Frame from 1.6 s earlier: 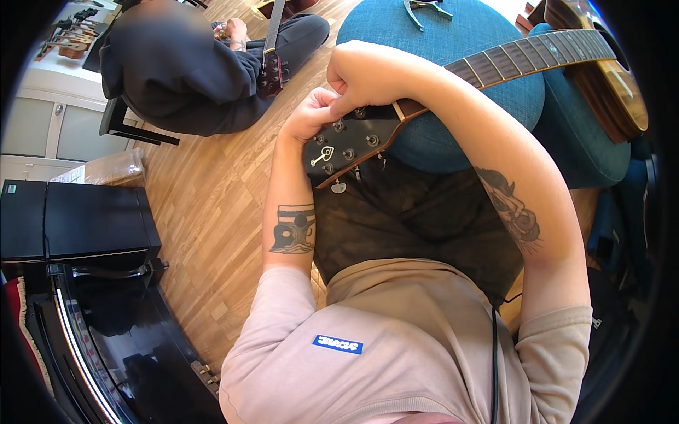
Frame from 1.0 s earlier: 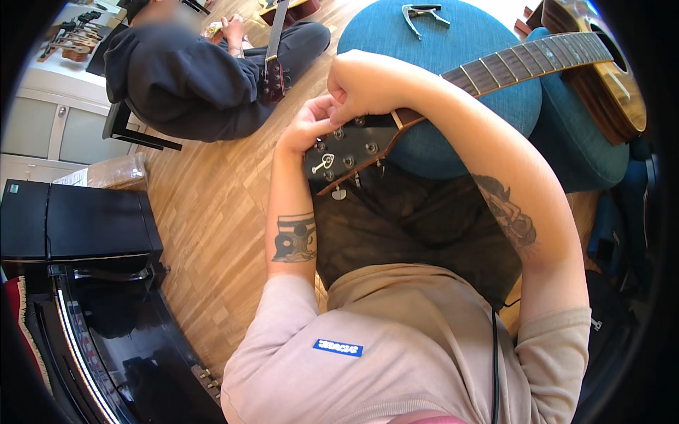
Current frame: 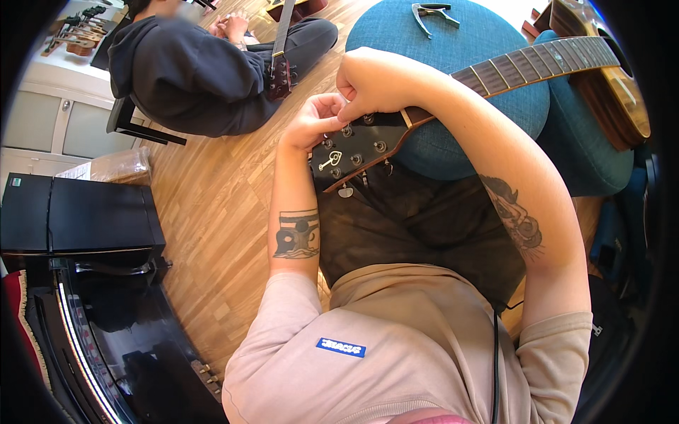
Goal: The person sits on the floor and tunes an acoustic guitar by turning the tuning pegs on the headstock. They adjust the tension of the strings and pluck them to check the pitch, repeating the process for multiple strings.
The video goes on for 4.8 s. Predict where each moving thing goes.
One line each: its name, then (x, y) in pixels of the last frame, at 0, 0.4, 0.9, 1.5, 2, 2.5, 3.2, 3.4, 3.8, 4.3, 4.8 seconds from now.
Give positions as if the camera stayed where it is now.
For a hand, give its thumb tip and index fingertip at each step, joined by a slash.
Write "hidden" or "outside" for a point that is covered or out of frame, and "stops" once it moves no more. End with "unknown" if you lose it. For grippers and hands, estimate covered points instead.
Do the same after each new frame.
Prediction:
wooden acoustic guitar: (591, 53) (588, 53) (589, 50) (586, 50) (588, 52) (588, 52) (585, 52) (579, 50) (574, 52) (586, 63) (589, 52)
left hand: (345, 121)/(350, 108) (341, 124)/(355, 114) (341, 119)/(345, 114) (341, 121)/(355, 109) (352, 114)/(359, 103) (340, 124)/(347, 113) (347, 123)/(356, 120) (355, 116)/(355, 119) (348, 120)/(349, 110) (363, 112)/(370, 99) (334, 126)/(338, 111)
right hand: (349, 117)/(371, 98) (349, 116)/(370, 98) (348, 116)/(371, 100) (350, 116)/(372, 99) (348, 115)/(372, 97) (347, 117)/(371, 99) (348, 114)/(380, 94) (346, 114)/(380, 92) (352, 110)/(383, 88) (350, 114)/(383, 93) (334, 132)/(347, 115)

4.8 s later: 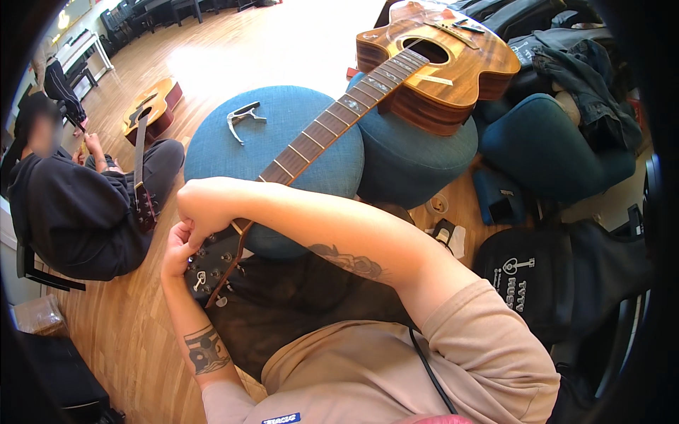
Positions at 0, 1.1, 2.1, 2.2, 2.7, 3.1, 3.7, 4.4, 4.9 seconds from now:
wooden acoustic guitar: (401, 68) (394, 85) (417, 72) (419, 72) (421, 73) (416, 72) (401, 86) (408, 77) (417, 74)
left hand: (200, 240)/(200, 225) (221, 230)/(224, 220) (221, 227)/(223, 221) (219, 229)/(221, 225) (223, 222)/(228, 227) (213, 240)/(210, 226) (219, 234)/(223, 225) (219, 235)/(217, 232) (220, 233)/(218, 230)
right hand: (199, 247)/(205, 228) (216, 230)/(237, 202) (212, 233)/(233, 211) (213, 233)/(233, 211) (211, 235)/(228, 212) (213, 237)/(225, 215) (219, 227)/(234, 204) (213, 237)/(230, 211) (207, 240)/(227, 215)

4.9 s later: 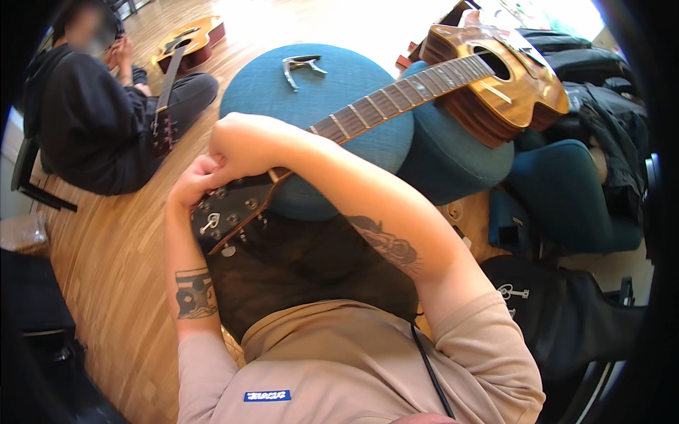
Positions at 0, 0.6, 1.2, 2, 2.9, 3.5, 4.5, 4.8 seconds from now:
wooden acoustic guitar: (465, 72) (467, 73) (452, 79) (447, 78) (464, 73) (472, 71) (437, 84) (438, 83)
left hand: (226, 182)/(224, 179) (214, 190)/(213, 178) (220, 187)/(226, 175) (237, 180)/(246, 171) (234, 180)/(241, 175) (227, 186)/(233, 182) (228, 180)/(238, 168) (232, 184)/(236, 179)
right hand: (213, 186)/(240, 164) (217, 187)/(234, 168) (223, 176)/(237, 161) (232, 180)/(250, 166) (226, 186)/(242, 172) (223, 193)/(239, 176) (227, 185)/(248, 167) (228, 185)/(249, 168)

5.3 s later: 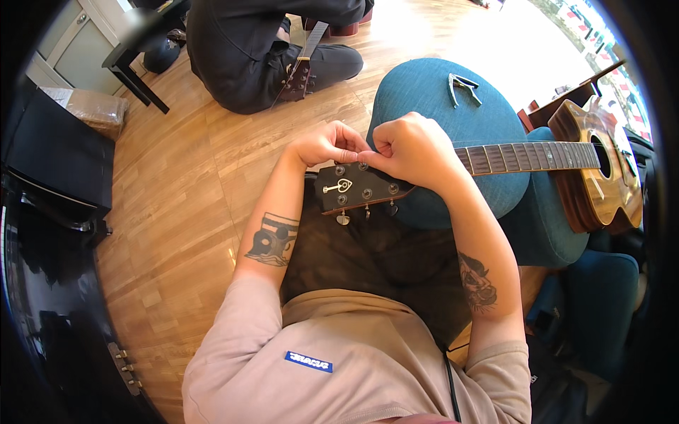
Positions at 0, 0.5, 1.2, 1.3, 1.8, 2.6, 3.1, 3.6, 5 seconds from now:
left hand: (360, 162)/(369, 156) (363, 156)/(366, 151) (368, 158)/(378, 152) (361, 157)/(370, 154) (366, 151)/(359, 161) (360, 158)/(364, 155) (350, 161)/(356, 150) (354, 159)/(363, 148) (373, 155)/(371, 153)
right hand: (369, 159)/(390, 154) (365, 158)/(389, 154) (368, 155)/(391, 153) (370, 157)/(393, 154) (370, 158)/(395, 156) (371, 162)/(381, 160) (366, 164)/(378, 162) (366, 163)/(379, 159) (374, 159)/(382, 154)

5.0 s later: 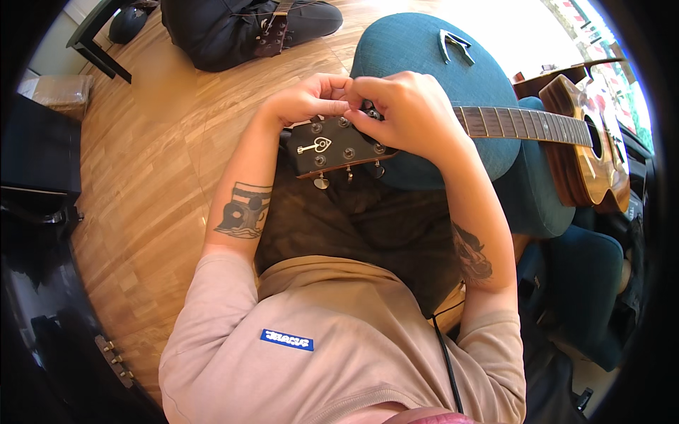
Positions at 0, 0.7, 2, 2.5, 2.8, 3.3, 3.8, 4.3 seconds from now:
left hand: (355, 109)/(353, 107) (340, 116)/(353, 111) (345, 118)/(326, 125) (327, 126)/(341, 115) (336, 122)/(344, 117) (335, 123)/(351, 114) (359, 117)/(334, 124) (356, 112)/(350, 112)
right hand: (358, 112)/(367, 107) (375, 118)/(380, 116) (368, 125)/(380, 123) (366, 124)/(381, 123) (366, 123)/(381, 124) (368, 119)/(378, 117) (372, 113)/(377, 114) (369, 110)/(376, 109)

